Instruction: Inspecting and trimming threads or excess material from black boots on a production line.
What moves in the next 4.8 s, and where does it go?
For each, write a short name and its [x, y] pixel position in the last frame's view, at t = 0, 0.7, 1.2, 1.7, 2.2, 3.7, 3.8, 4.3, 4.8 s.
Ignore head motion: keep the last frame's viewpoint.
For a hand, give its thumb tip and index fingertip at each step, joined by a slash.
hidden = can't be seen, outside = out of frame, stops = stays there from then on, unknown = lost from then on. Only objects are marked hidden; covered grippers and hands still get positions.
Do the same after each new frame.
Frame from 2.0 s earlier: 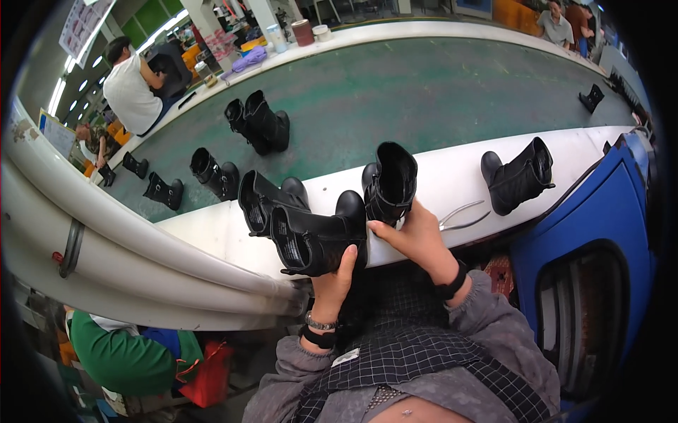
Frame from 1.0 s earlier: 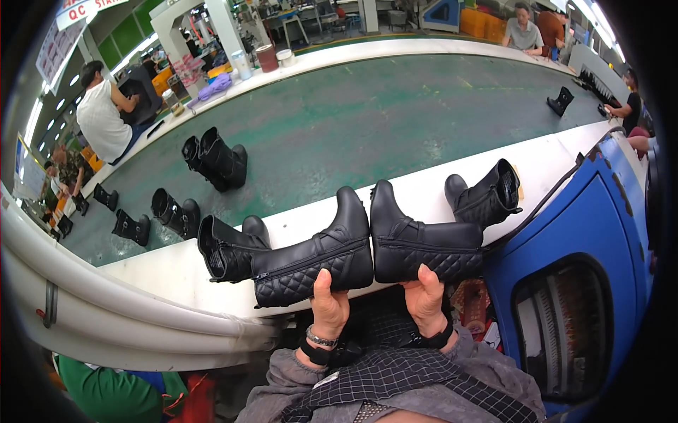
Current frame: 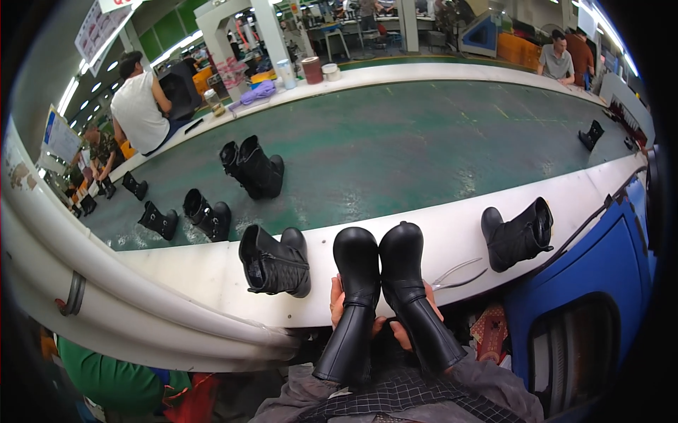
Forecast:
black buckled boot: [353, 301] [345, 269] [323, 248] [341, 177] stops
black buckled boot: [413, 296] [380, 253] [355, 241] [357, 169] [384, 167] stops
black quilted boot: [275, 261] [275, 261] [275, 261] [273, 258] [272, 260] [290, 283] [301, 284] [321, 275] [320, 270]
black quilted boot: [208, 216] [208, 216] [208, 216] [208, 216] [197, 214] [395, 248] [401, 252] [411, 255] [412, 257]
left hand: [384, 315]/[353, 287] [376, 299]/[340, 265] [329, 300]/[308, 286] [319, 283]/[277, 275] [319, 289]/[310, 280] [329, 286]/[320, 273] [331, 288]/[323, 275] [338, 293]/[331, 273] [338, 294]/[330, 274]
right hand: [392, 323]/[404, 299] [364, 312]/[390, 246] [371, 202]/[367, 186] [361, 155]/[357, 147] [214, 228]/[189, 207] [376, 268]/[381, 250] [393, 263]/[391, 249] [406, 272]/[397, 257] [408, 278]/[397, 261]

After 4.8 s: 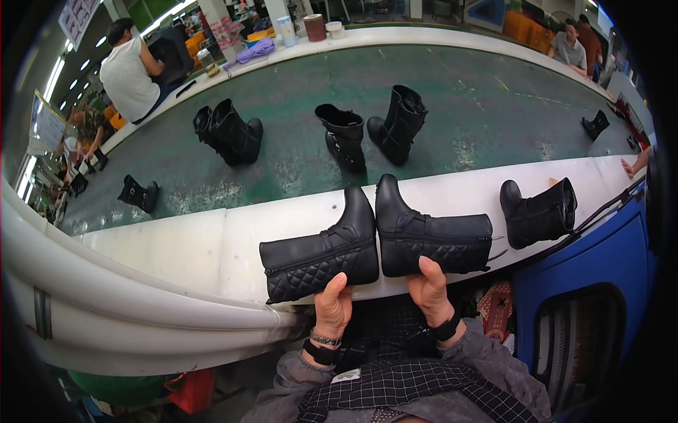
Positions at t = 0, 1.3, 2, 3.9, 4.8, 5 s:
black quilted boot: [324, 254] [329, 255] [328, 253] [342, 258] [327, 253] [328, 255]
black quilted boot: [427, 235] [456, 196] [467, 185] stops
black boot with pale sole patch: [537, 214] [537, 214] [547, 216] [452, 256] [457, 257] [449, 254]
left hand: [341, 276]/[332, 251] [347, 275]/[336, 253] [346, 266]/[337, 250] [358, 281]/[348, 254] [350, 271]/[333, 248] [361, 271]/[346, 250]
right hand: [423, 259]/[410, 238] [440, 233]/[451, 217] [532, 220]/[533, 213] [442, 275]/[439, 251] [454, 273]/[438, 255] [443, 271]/[446, 248]

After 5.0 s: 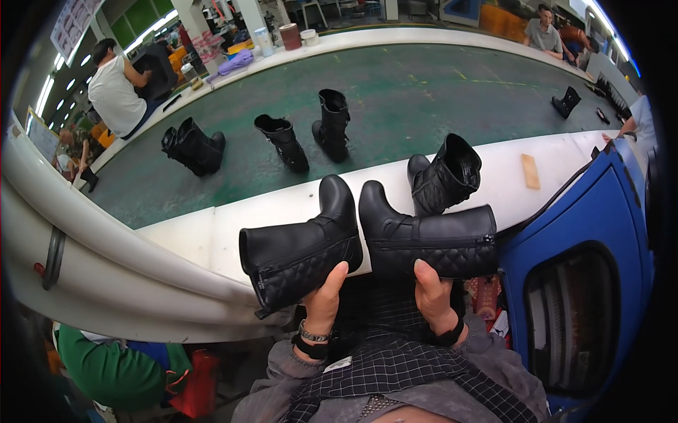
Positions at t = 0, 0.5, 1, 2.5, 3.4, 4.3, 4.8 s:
black quilted boot: [306, 251] [298, 243] [291, 250] [337, 220] stops
black boot with pale sole patch: [422, 238] [418, 237] [395, 221] [445, 251] [401, 230] stops
metal pliers: [460, 216] [460, 216] [460, 216] [460, 216] [451, 243] [423, 258] [447, 269]
left hand: [342, 266]/[326, 246] [338, 258]/[323, 244] [340, 256]/[324, 242] [429, 313]/[419, 282] [411, 277]/[387, 270] stops
right hand: [424, 259]/[425, 236] [451, 261]/[423, 230] [398, 250]/[402, 214] [469, 248]/[452, 241] [470, 254]/[471, 244] [441, 284]/[435, 257] [442, 287]/[444, 274]

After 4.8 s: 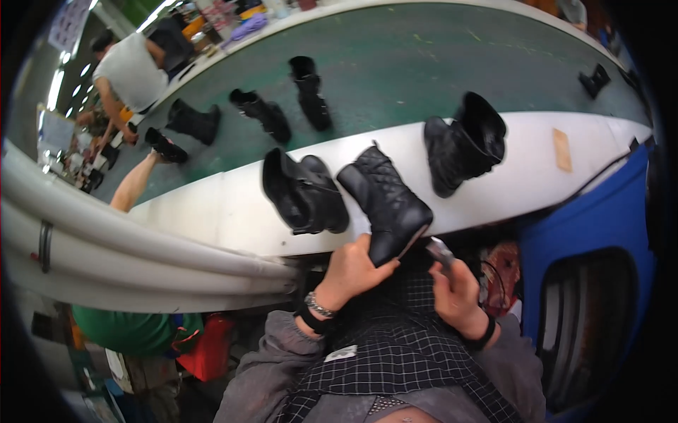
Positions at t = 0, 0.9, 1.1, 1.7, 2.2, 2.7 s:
black quilted boot: [303, 192] [303, 192] [303, 192] [303, 192] [303, 192] [269, 214]
black boot with pale sole patch: [387, 202] [387, 200] [391, 203] [450, 254] [407, 192] [338, 209]
metal pliers: [442, 255] [475, 248] [531, 210] [520, 196] stops
left hand: [395, 262]/[372, 247] [396, 259]/[372, 249] [398, 266]/[378, 247] [397, 299]/[402, 268] [327, 251]/[310, 236] [347, 263]/[320, 235]
right hand: [434, 275]/[435, 261] [462, 268]/[483, 235] [517, 236]/[544, 198] [493, 296]/[469, 241] [392, 222]/[416, 189] [348, 253]/[366, 209]

